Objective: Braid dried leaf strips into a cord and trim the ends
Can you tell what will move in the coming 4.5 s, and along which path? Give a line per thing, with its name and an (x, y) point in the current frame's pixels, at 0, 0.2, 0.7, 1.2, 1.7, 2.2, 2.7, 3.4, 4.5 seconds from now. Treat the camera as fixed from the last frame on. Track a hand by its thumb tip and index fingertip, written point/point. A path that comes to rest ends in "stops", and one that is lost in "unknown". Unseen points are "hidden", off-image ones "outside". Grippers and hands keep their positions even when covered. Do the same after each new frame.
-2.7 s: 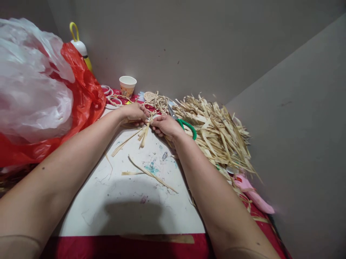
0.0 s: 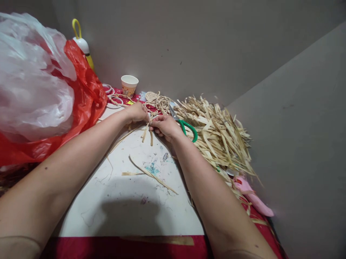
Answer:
left hand: (151, 124)/(151, 121) (151, 124)/(149, 122) (151, 123)/(150, 122) (150, 124)/(150, 122) (149, 124)/(149, 122) (153, 119)/(153, 117) (156, 129)/(157, 129) (154, 124)/(152, 124) (154, 123)/(153, 122)

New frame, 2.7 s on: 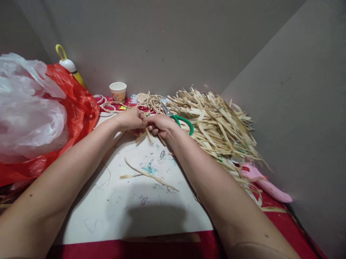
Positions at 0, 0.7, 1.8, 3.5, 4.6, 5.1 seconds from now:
left hand: (146, 131)/(148, 130) (146, 125)/(142, 126) (145, 125)/(143, 124) unknown

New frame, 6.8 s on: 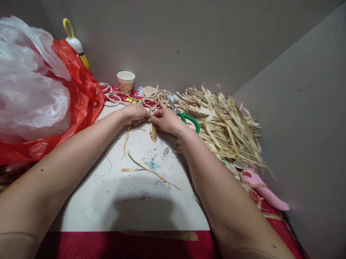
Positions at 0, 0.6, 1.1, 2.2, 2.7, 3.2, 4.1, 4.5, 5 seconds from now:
braided leaf cord with loose ends: (151, 117) (152, 117) (150, 112) (150, 116) (155, 114) (157, 120) (152, 116) stops
left hand: (152, 120)/(146, 117) (153, 120)/(149, 120) (153, 120)/(145, 116) (151, 120)/(149, 119) (152, 120)/(150, 120) (156, 121)/(156, 121) (152, 120)/(148, 120) stops
right hand: (150, 122)/(154, 124) (152, 119)/(154, 123) (146, 128)/(149, 131) (149, 119)/(154, 120) (149, 119)/(156, 120) unknown

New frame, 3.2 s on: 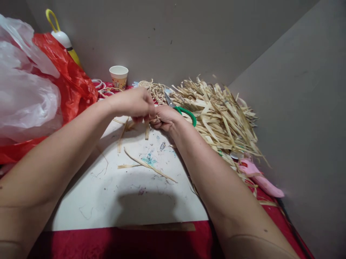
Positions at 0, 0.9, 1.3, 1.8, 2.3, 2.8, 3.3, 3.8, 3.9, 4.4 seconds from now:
braided leaf cord with loose ends: (151, 115) (146, 111) stops
single dried leaf strip: hidden hidden hidden hidden hidden hidden hidden (199, 100) (197, 106) (221, 94)
left hand: (150, 116)/(150, 116) (147, 116)/(143, 116) (148, 116)/(144, 117) (149, 115)/(144, 116) (148, 116)/(141, 113) stops

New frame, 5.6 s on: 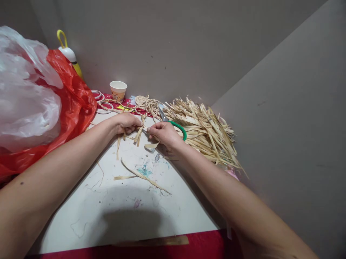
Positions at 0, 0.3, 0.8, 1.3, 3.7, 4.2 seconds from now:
braided leaf cord with loose ends: (143, 125) (143, 126) (143, 126) (142, 125) (152, 132) (144, 126)
left hand: (145, 127)/(139, 125) (146, 128)/(139, 124) (147, 128)/(140, 125) (143, 129)/(139, 127) (148, 141)/(149, 139) (145, 126)/(145, 125)
right hand: (147, 131)/(148, 134) (148, 132)/(149, 134) (146, 130)/(147, 131) (142, 132)/(145, 135) (140, 126)/(149, 129) (143, 127)/(148, 128)

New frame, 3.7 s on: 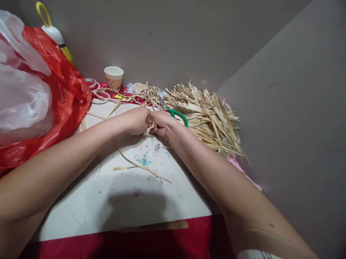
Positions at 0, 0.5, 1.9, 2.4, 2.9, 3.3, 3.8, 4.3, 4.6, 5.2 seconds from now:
braided leaf cord with loose ends: (151, 122) (142, 115) (143, 116) (143, 116) (143, 117) (143, 116) (142, 114) stops
single dried leaf strip: (151, 129) (148, 129) (150, 133) (151, 132) (151, 130) (151, 129) (145, 130) (138, 131) (134, 132) (133, 132)
left hand: (147, 131)/(147, 128) (144, 115)/(143, 114) unknown
right hand: (138, 115)/(147, 118) (142, 116)/(146, 117) (145, 120)/(147, 125) (145, 118)/(147, 122) (146, 120)/(145, 117) (146, 117)/(147, 118) (143, 119)/(141, 122) (135, 130)/(131, 124) (145, 119)/(144, 120) (140, 113)/(146, 119)

